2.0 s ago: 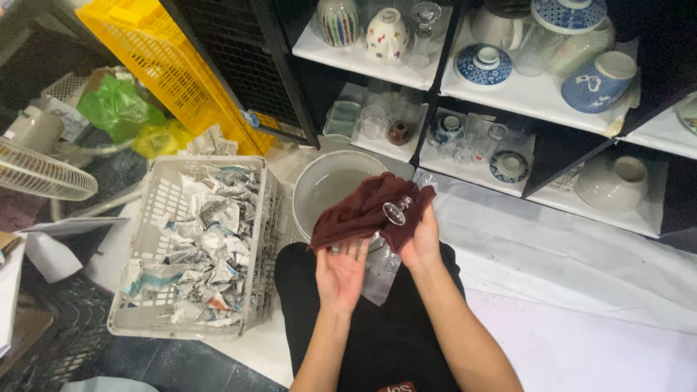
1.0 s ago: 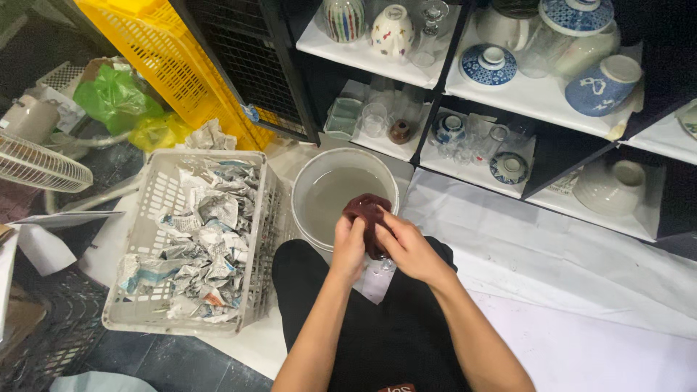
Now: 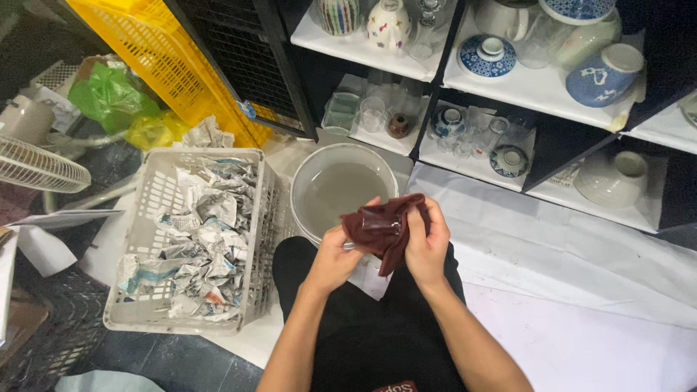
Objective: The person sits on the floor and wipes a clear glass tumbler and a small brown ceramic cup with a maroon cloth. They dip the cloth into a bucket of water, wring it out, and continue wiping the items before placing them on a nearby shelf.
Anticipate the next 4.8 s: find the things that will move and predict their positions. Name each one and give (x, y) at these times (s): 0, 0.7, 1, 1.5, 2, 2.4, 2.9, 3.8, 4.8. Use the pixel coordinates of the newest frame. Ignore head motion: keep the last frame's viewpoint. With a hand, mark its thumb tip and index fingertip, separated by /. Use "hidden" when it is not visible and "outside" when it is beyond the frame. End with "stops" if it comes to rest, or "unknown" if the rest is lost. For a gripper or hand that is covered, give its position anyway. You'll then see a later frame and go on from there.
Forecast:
maroon cloth: (386, 228) (382, 234) (385, 240) (382, 242) (392, 246) (368, 236) (379, 241) (380, 236) (363, 222)
small clear stemmed glass: (380, 225) (385, 228) (385, 240) (380, 240) (380, 237) (372, 234) (377, 233) (378, 232) (374, 222)
left hand: (378, 244)/(380, 218) (372, 266)/(373, 241) (374, 276)/(384, 251) (361, 266)/(384, 237) (378, 265)/(379, 246) (360, 237)/(371, 233) (374, 255)/(381, 234) (377, 254)/(381, 236) (365, 238)/(369, 221)
right hand: (411, 207)/(406, 198) (416, 213)/(415, 199) (412, 216)/(404, 204) (410, 226)/(404, 216) (401, 209)/(390, 205) (389, 238)/(392, 221) (407, 211)/(398, 215) (408, 211)/(403, 213) (401, 232)/(398, 213)

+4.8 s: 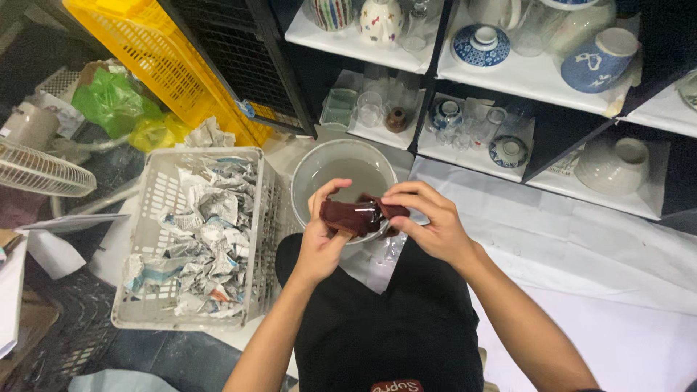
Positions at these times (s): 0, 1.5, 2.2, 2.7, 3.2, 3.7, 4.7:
maroon cloth: (357, 217) (361, 229) (351, 229) (352, 236) (344, 244) (342, 244) (325, 231)
small clear stemmed glass: (368, 216) (388, 223) (373, 227) (370, 229) (373, 232) (372, 235) (379, 229)
left hand: (360, 232)/(363, 216) (366, 224)/(369, 204) (365, 234)/(371, 222) (358, 249)/(369, 232) (357, 248)/(345, 199) (364, 253)/(337, 202) (338, 229)/(330, 195)
right hand: (395, 226)/(392, 206) (385, 228)/(393, 208) (378, 244)/(379, 215) (386, 225)/(387, 234) (389, 245)/(384, 225) (402, 236)/(381, 214) (391, 247)/(393, 215)

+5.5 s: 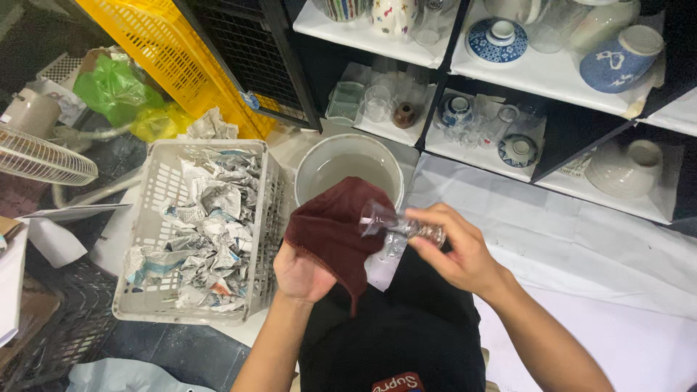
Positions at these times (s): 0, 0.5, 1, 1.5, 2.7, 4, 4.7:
maroon cloth: (340, 231) (342, 227) (353, 220) (356, 221) (371, 220) (377, 240) (383, 244)
small clear stemmed glass: (399, 225) (386, 229) (380, 230) (373, 234) (372, 219) (399, 239) (412, 240)
left hand: (292, 222)/(336, 198) (311, 223)/(350, 192) (364, 233)/(357, 198) (353, 221)/(354, 195) (379, 219)/(387, 228) (397, 252)/(399, 239) (394, 252)/(401, 228)
right hand: (412, 243)/(407, 211) (399, 250)/(400, 220) (386, 258)/(403, 221) (403, 234)/(384, 255) (384, 261)/(382, 250) (388, 256)/(390, 229) (401, 254)/(400, 228)

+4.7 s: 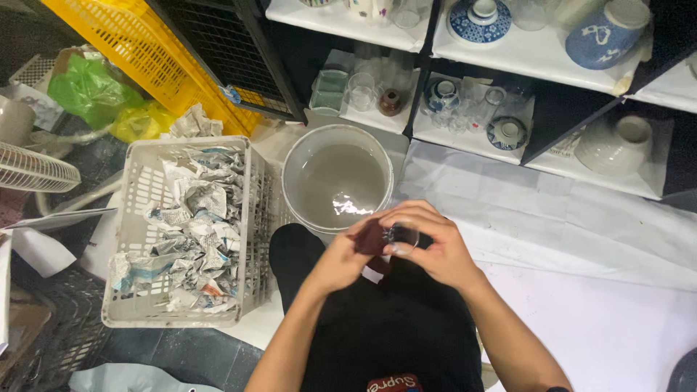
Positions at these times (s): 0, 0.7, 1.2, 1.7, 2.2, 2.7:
maroon cloth: (371, 240) (355, 229) (365, 211) (357, 223) (361, 226) (361, 218)
small clear stemmed glass: (400, 235) (389, 223) (381, 219) (387, 217) (390, 221) (411, 192)
left hand: (383, 248)/(389, 223) (350, 233)/(359, 219) (371, 224)/(376, 208) (361, 213)/(364, 199) (366, 221)/(369, 208) (358, 210)/(362, 200)
right hand: (388, 250)/(386, 224) (379, 239)/(385, 213) (379, 239)/(377, 206) (404, 237)/(405, 206) (411, 231)/(406, 220) (427, 195)/(431, 175)

